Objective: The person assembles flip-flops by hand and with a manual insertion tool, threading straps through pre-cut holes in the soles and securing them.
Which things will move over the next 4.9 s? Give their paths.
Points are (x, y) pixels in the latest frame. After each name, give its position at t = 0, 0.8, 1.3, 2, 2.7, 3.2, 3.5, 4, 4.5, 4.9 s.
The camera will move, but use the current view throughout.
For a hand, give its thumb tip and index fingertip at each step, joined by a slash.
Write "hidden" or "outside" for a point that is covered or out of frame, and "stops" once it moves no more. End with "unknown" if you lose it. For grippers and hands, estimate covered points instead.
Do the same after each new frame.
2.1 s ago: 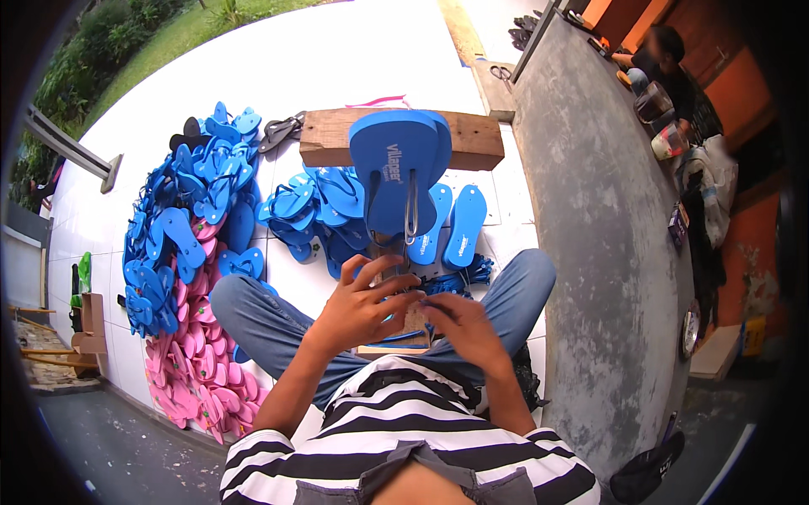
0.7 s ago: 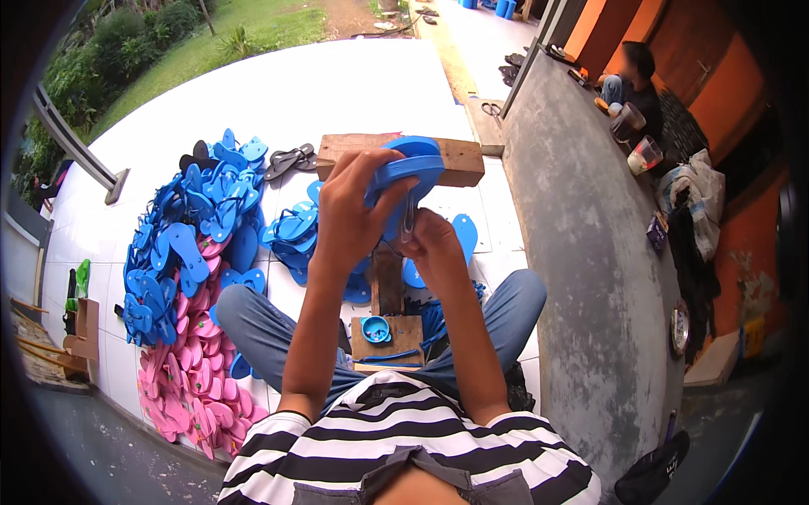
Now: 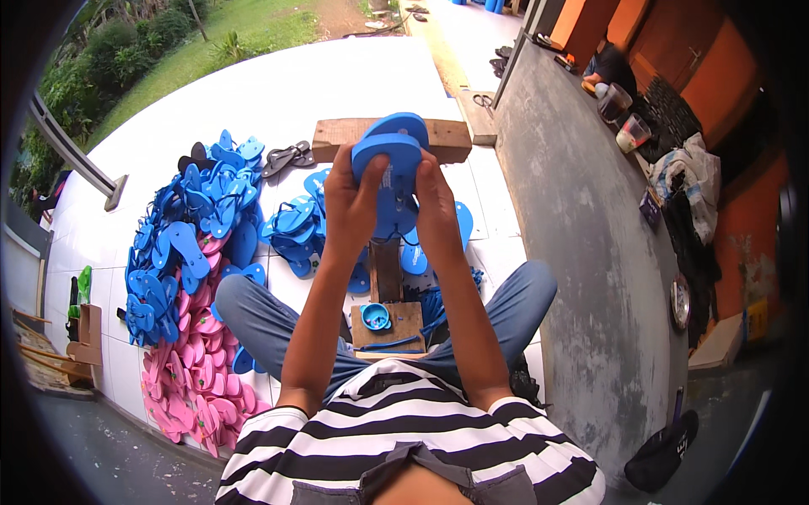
blue flip-flop: (389, 184) (396, 268) (398, 243) (391, 243) (440, 274) (415, 280) stops
blue flip-flop strap: (389, 342) hidden hidden hidden (414, 361) (393, 332) (385, 295) (395, 284) (394, 262) (412, 216)
left hand: (381, 159)/(380, 156) (409, 351)/(401, 334) (405, 332)/(397, 306) (382, 288)/(372, 273) (408, 347)/(412, 334) (393, 315)/(395, 309) (390, 277)/(394, 262) (370, 272)/(384, 260) (417, 279)/(404, 272) (383, 226)/(375, 209)
right hand: (429, 164)/(402, 151) (407, 319)/(411, 293) (412, 316)/(412, 288) (396, 311)/(396, 284) (453, 271)/(455, 271) (434, 280)/(428, 280) (389, 323)/(381, 319) (402, 290)/(395, 273) (397, 268)/(399, 252) (413, 227)/(417, 210)

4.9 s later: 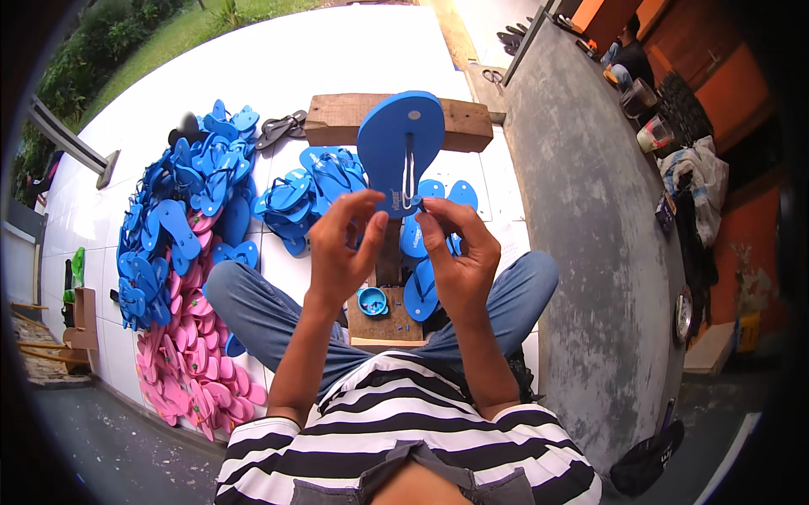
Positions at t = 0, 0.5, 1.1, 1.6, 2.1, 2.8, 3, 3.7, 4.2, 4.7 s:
blue flip-flop sole: (399, 150) (397, 152) (401, 150) (401, 152) (405, 171) (390, 272) (400, 265) (449, 261) (422, 239) (424, 131)
blue flip-flop strap: (422, 210) (421, 187) (420, 199) (417, 201) (414, 244) (409, 297) (411, 339) (424, 294) (414, 281) (404, 268)
left hand: (387, 217)/(380, 197) (404, 109)/(400, 93) (409, 121)/(399, 98) (408, 122)/(400, 98) (411, 167)/(411, 145) (392, 276)/(383, 257) (396, 281)/(391, 256) (381, 265)/(370, 231) (397, 237)/(384, 217) (406, 130)/(389, 105)
right hand: (423, 222)/(428, 203) (423, 215)/(420, 200) (420, 211)/(428, 203) (418, 205)/(421, 198) (416, 175)/(424, 138) (401, 308)/(427, 279) (398, 292)/(397, 290) (426, 263)/(447, 240) (413, 244)/(434, 211) (414, 153)/(473, 113)

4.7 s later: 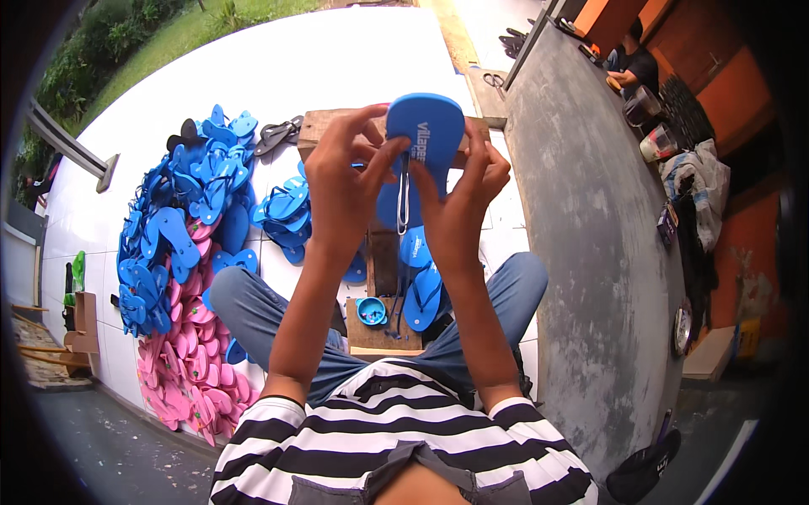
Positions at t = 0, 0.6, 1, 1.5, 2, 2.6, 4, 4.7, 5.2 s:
blue flip-flop sole: (420, 154) (418, 169) (418, 169) (418, 169) (418, 169) (415, 168) (395, 312) (360, 273) (382, 260)
blue flip-flop strap: (399, 293) (399, 279) (393, 250) (396, 267) (391, 267) (417, 258) (383, 326) (346, 306) hidden
left hand: (401, 153)/(383, 127) (395, 303)/(392, 301) (324, 272)/(321, 266) (395, 274)/(398, 276) (378, 129)/(369, 112) (408, 139)/(400, 123) (385, 270)/(385, 281) (360, 278)/(353, 257) (404, 300)/(360, 264)
right hand: (410, 174)/(470, 133) (407, 309)/(408, 304) (467, 280)/(470, 276) (406, 272)/(394, 263) (418, 236)/(413, 227) (419, 210)/(414, 214) (397, 304)/(425, 282) (396, 303)/(401, 282) (407, 266)/(426, 246)

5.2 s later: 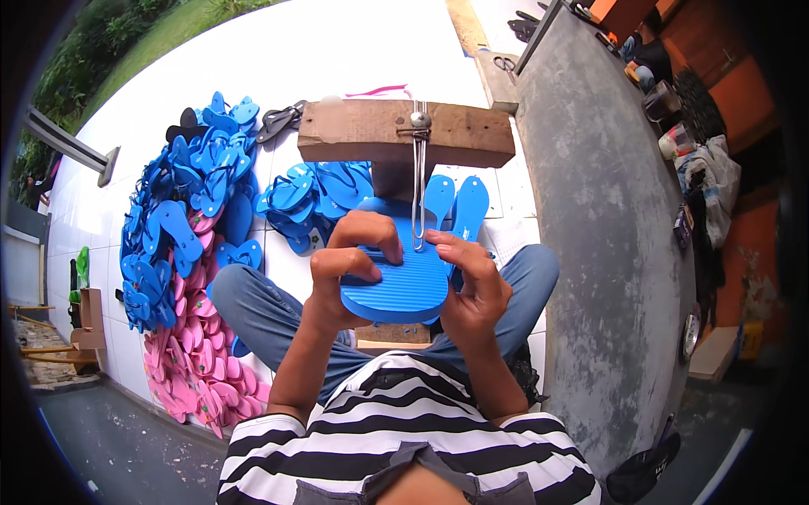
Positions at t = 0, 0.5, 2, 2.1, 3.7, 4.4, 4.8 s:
blue flip-flop sole: (394, 265) (403, 135) (394, 171) (396, 169) (398, 215) (398, 330) (405, 341)
blue flip-flop strap: hidden hidden (381, 248) (383, 246) (409, 258) hidden hidden
left hand: (418, 309)/(370, 273) (423, 152)/(377, 102) (397, 132)/(377, 100) (405, 127)/(385, 99) (409, 217)/(371, 206) (406, 345)/(387, 326) (416, 378)/(412, 369)
right hand: (421, 268)/(442, 248) (425, 183)/(438, 183) (430, 235)/(415, 262) (429, 234)/(415, 261) (451, 214)/(409, 191) (407, 331)/(411, 296) (395, 339)/(418, 306)

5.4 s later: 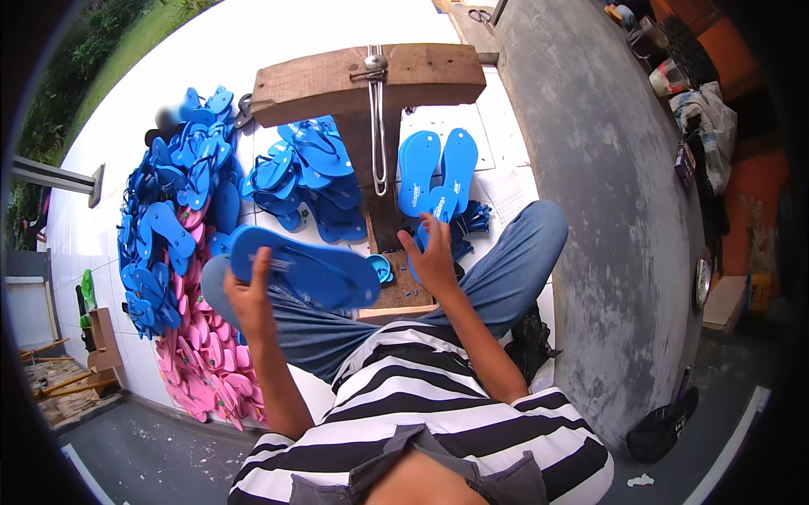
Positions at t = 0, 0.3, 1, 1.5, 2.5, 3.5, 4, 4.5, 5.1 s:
blue flip-flop: (436, 215) (430, 229) (370, 254) (320, 233) (265, 160) hidden hidden hidden hidden
blue flip-flop sole: (305, 269) (291, 233) (314, 227) (327, 256) (281, 166) hidden hidden hidden hidden
blue flip-flop strap: (319, 271) (281, 227) (312, 216) hidden hidden hidden hidden hidden hidden
blue flip-flop sole: (418, 172) (418, 172) (418, 172) (418, 172) (412, 164) (396, 248) (369, 207) (371, 181) (363, 139)
left hand: (261, 250)/(259, 251) (305, 280)/(298, 264) (311, 245)/(322, 235) (326, 258)/(343, 243) (299, 169)/(275, 173) (390, 259)/(383, 219) (393, 247)/(359, 215) (387, 252)/(349, 216) (379, 157)/(344, 107)
right hand: (397, 246)/(423, 212) (404, 273)/(437, 228) (423, 318)/(408, 277) (361, 300)/(352, 239) (396, 190)/(417, 173) (401, 264)/(451, 212) (406, 232)/(430, 198) (404, 228)/(427, 191) (403, 161)/(429, 133)

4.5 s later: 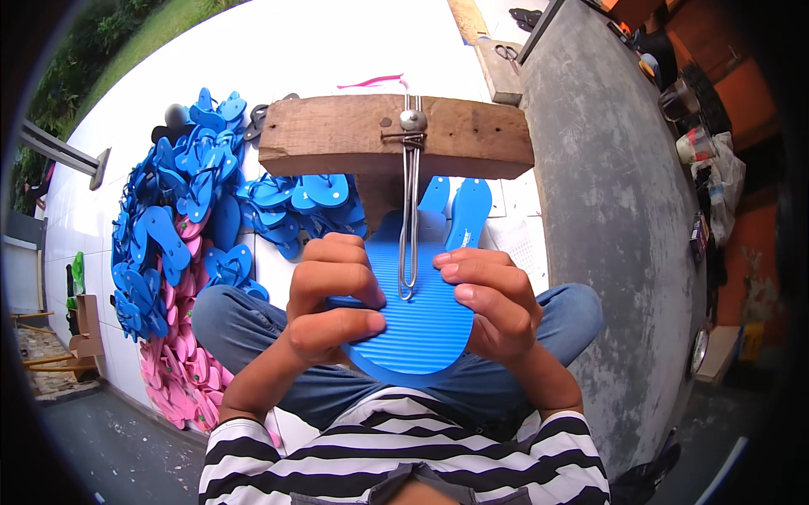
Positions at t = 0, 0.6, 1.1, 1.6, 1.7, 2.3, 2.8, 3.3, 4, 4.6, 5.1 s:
blue flip-flop sole: (407, 299) (395, 230) (399, 179) (399, 169) stops
blue flip-flop sole: (469, 215) (469, 215) (469, 215) (469, 215) (469, 215) (467, 218) (483, 225) (410, 340) (425, 288) (422, 153) (422, 153)
bunch of blue straps: (443, 332) (443, 332) (443, 332) (443, 332) (443, 332) (443, 332) (443, 332) (443, 332) (443, 332) (443, 332) (456, 283)
left hand: (405, 348)/(371, 316) (405, 234)/(373, 174) (402, 159)/(366, 90) (395, 212)/(331, 170) (396, 212)/(329, 170) (434, 257)/(434, 240) (451, 262)/(448, 238) (404, 359)/(400, 337) (407, 303)/(375, 265) (367, 210)/(349, 206) (418, 298)/(414, 289)
right hand: (422, 309)/(457, 287) (430, 239)/(463, 209) (430, 179)/(447, 187) (414, 211)/(421, 209) (418, 207)/(423, 205) (453, 233)/(492, 221) (444, 258)/(502, 248) (421, 353)/(442, 340) (429, 300)/(469, 255) (487, 196)/(491, 204) (433, 309)/(436, 313)

